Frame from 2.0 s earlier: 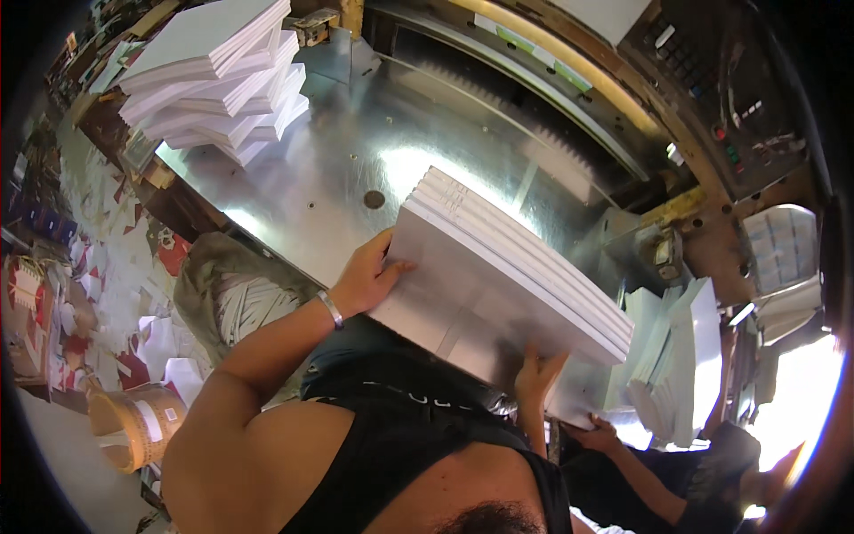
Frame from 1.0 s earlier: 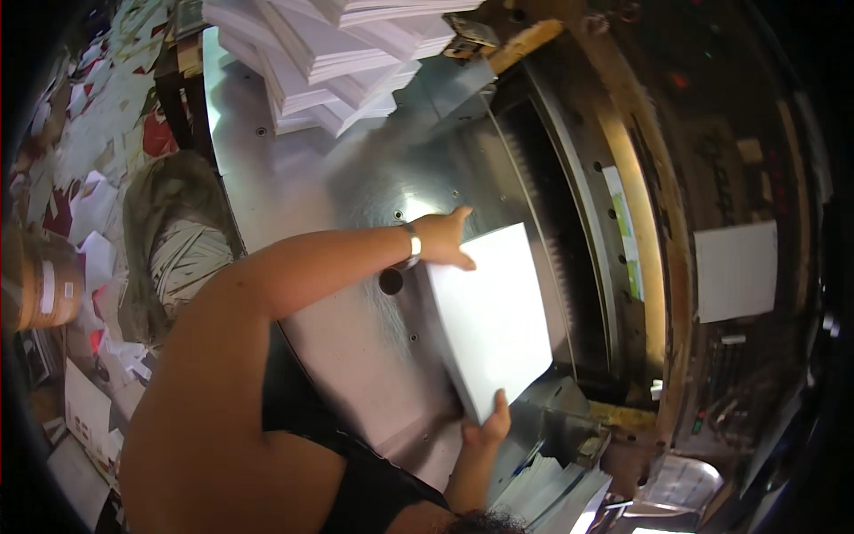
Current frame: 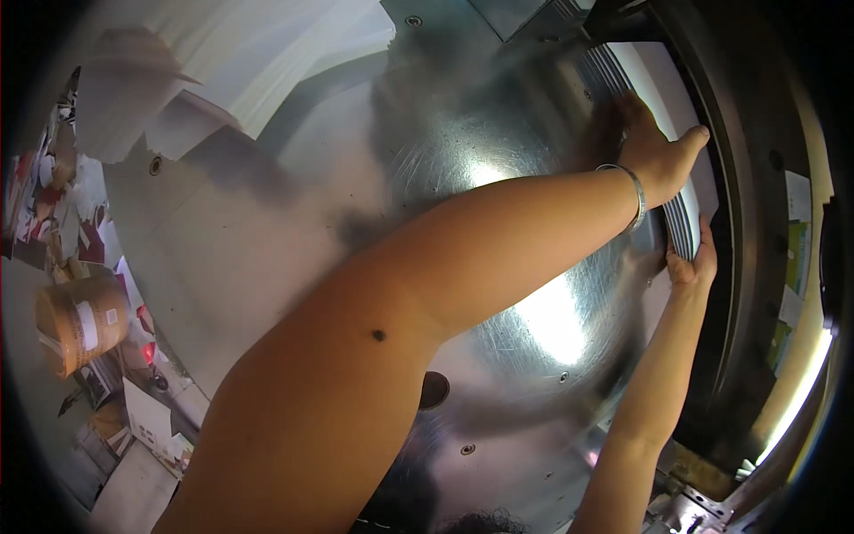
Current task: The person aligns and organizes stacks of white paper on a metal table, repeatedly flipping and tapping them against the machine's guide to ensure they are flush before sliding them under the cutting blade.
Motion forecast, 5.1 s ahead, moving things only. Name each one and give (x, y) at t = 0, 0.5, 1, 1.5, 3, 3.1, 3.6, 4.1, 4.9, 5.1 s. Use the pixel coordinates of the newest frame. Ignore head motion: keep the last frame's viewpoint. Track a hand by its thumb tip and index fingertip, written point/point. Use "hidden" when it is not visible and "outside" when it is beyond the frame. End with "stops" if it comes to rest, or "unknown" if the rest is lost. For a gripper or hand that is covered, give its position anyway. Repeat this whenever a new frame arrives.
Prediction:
stack of white paper: (660, 140) (657, 136) (662, 134) (680, 180) (648, 121) (647, 119) (653, 132) (666, 161) (666, 146) (666, 146)
left hand: (696, 126)/(621, 98) (694, 129)/(621, 98) (688, 131)/(626, 105) (695, 118)/(635, 106) (708, 182)/(635, 146) (710, 180)/(638, 147) (691, 176)/(673, 178) (648, 128)/(637, 130) (562, 504)/(631, 502) outside
right hand: (700, 217)/(687, 207) (702, 237)/(693, 222) (694, 234)/(687, 222) (697, 229)/(692, 218) (661, 116)/(680, 106) (662, 116)/(681, 106) (630, 291)/(654, 254) (506, 414)/(578, 379) outside outside

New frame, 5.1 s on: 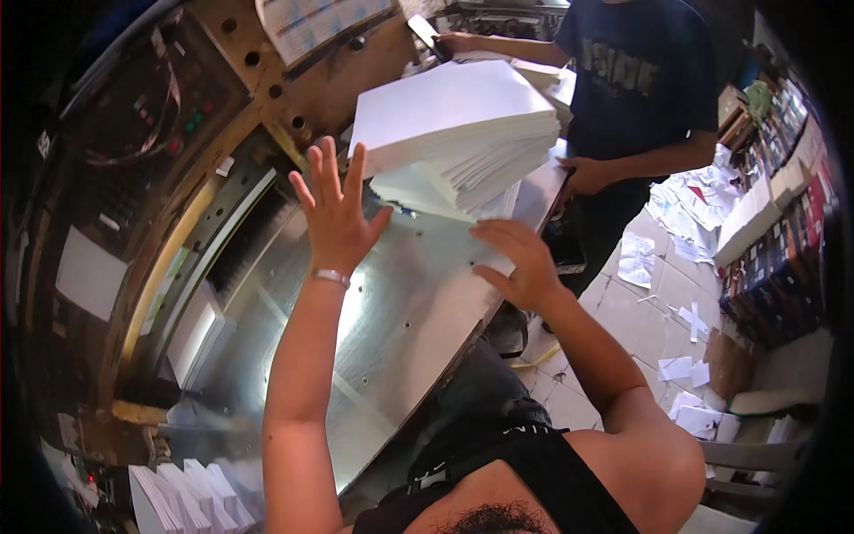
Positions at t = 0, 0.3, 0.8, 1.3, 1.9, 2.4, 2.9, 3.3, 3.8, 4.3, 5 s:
stack of white paper: (454, 109) (451, 116) (445, 136) (304, 316) (323, 376) (324, 368) (336, 366) (335, 369) (339, 383) (352, 397) (369, 385)
left hand: (382, 205)/(357, 142) (389, 171)/(382, 133) (362, 194)/(349, 161) (239, 392)/(192, 352) (308, 451)/(253, 437) (312, 444)/(275, 437) (325, 444)/(275, 446) (330, 445)/(287, 443) (332, 444)/(310, 443) (334, 451)/(322, 446) (354, 444)/(335, 436)
right hand: (484, 262)/(480, 225) (536, 144)/(529, 106) (545, 132)/(535, 98) (402, 227)/(388, 127) (394, 337)/(373, 285) (402, 340)/(391, 305) (401, 344)/(393, 308) (407, 347)/(401, 317) (400, 363)/(394, 343) (408, 368)/(399, 347) (436, 366)/(430, 335)

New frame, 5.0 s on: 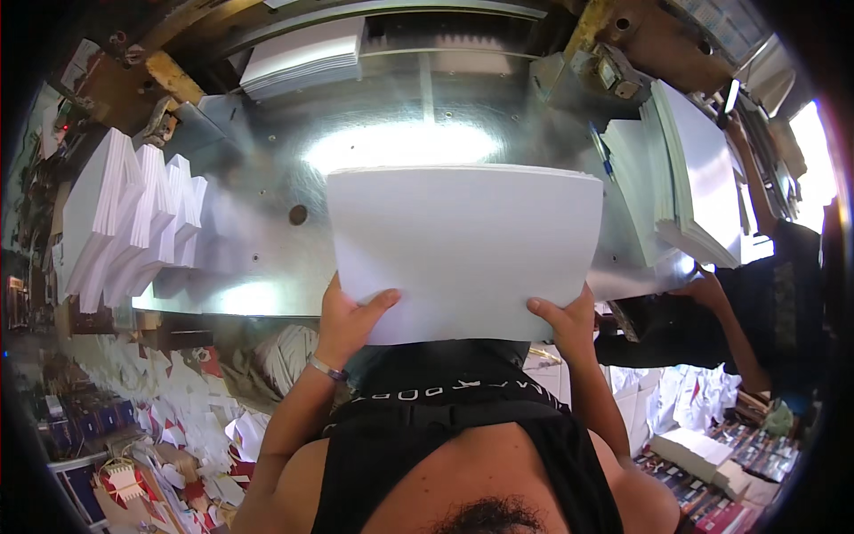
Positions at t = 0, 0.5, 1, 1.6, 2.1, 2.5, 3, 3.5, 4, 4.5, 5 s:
stack of white paper: (463, 254) (487, 273) (491, 285) (494, 275) (493, 282) (497, 282) (501, 270) (506, 270) (475, 211) (437, 88) (423, 46)
left hand: (394, 288)/(377, 263) (428, 289)/(406, 276) (496, 195)/(479, 173) (530, 206)/(522, 212) (536, 210)/(525, 216) (538, 202)/(527, 207) (539, 200)/(530, 209) (545, 196)/(533, 205) (399, 181)/(372, 157) (380, 106)/(353, 115) (404, 45)/(400, 78)
right hand: (529, 298)/(544, 270) (558, 315)/(571, 290) (559, 316)/(579, 279) (575, 315)/(586, 288) (542, 361)/(525, 344) (519, 351)/(509, 340) (531, 343)/(521, 337) (539, 337)/(531, 334) (550, 267)/(542, 264) (496, 110)/(496, 116) (473, 54)/(467, 64)

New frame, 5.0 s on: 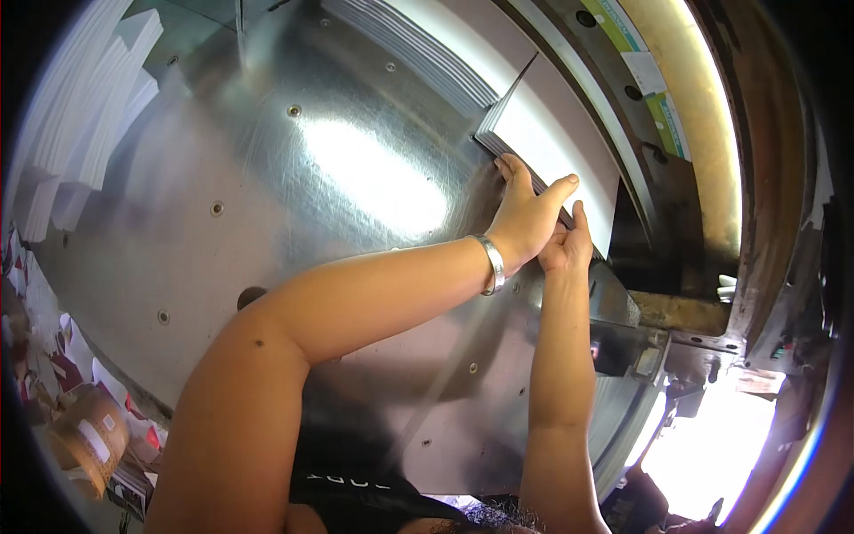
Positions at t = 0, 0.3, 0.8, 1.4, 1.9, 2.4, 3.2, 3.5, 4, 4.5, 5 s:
stack of white paper: (440, 40) (440, 40) (440, 40) (440, 40) (440, 40) (440, 40) (440, 40) (440, 40) (440, 40) (462, 31) (461, 31)
stack of white paper: (558, 154) (567, 139) (568, 124) (558, 138) (573, 199) (582, 179) (575, 163) (573, 163) (565, 157) stops
left hand: (572, 169)/(506, 161) (588, 139)/(522, 137) (607, 158)/(530, 134) (596, 139)/(577, 142) (577, 121)/(585, 135) (562, 113)/(556, 154) (541, 126)/(546, 147) (540, 136)/(540, 150) (541, 148)/(535, 145) (420, 1)/(403, 22) outside/(406, 23)
right hand: (577, 199)/(560, 195) (586, 180)/(567, 172) (610, 185)/(580, 169) (611, 182)/(591, 162) (585, 159)/(586, 148) (572, 141)/(560, 171) (554, 151)/(554, 175) (548, 154)/(566, 184) (547, 161)/(548, 170) (560, 174)/(568, 167) (568, 177)/(573, 171)

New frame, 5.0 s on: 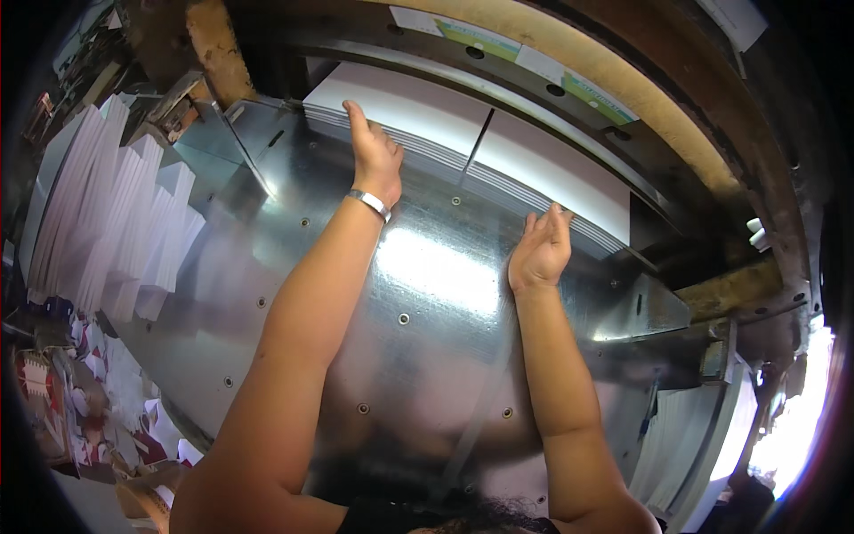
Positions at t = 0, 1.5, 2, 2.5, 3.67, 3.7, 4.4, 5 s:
stack of white paper: (398, 117) (386, 129) (391, 127) (381, 134) (379, 134) (378, 133) (376, 126) (388, 134)
stack of white paper: (550, 178) (551, 193) (557, 200) (539, 193) (538, 197) (536, 195) (541, 193) (570, 219)
left hand: (342, 99)/(378, 121) (344, 95)/(360, 124) (345, 98)/(360, 128) (355, 96)/(378, 117) (361, 95)/(386, 121) (361, 96)/(389, 118) (370, 108)/(372, 109) (304, 392)/(297, 333)
right hand: (552, 201)/(572, 193) (545, 198)/(560, 204) (547, 199)/(557, 206) (561, 199)/(552, 187) (568, 198)/(558, 192) (568, 198)/(557, 192) (558, 206)/(561, 192) (470, 367)/(514, 308)

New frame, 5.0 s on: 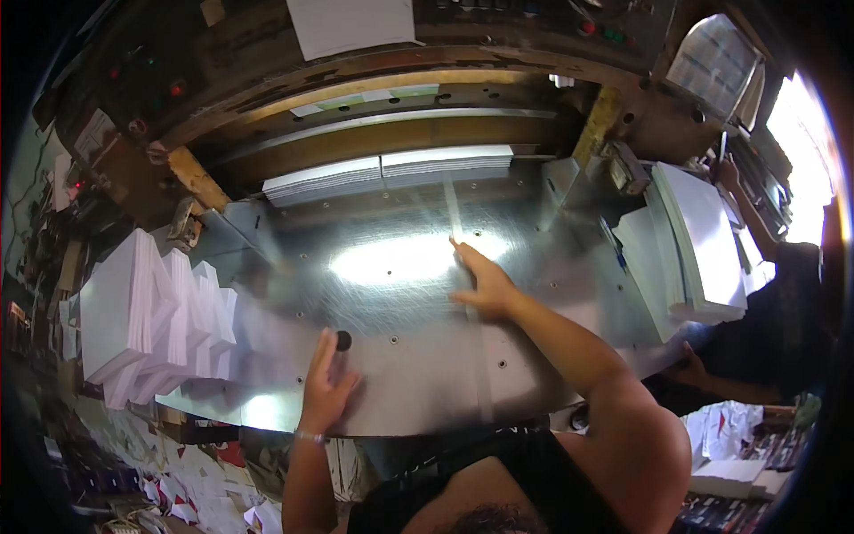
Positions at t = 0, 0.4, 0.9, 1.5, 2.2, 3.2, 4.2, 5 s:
left hand: (352, 372)/(328, 334) (303, 422)/(282, 433) (311, 427)/(304, 426) (318, 430)/(301, 432) (315, 434)/(304, 430) unknown
right hand: (451, 292)/(453, 238) (541, 426)/(536, 377) (552, 412)/(544, 367) (547, 417)/(549, 375) (550, 417)/(542, 370) (543, 414)/(534, 368) (546, 417)/(542, 370) (547, 411)/(546, 369)

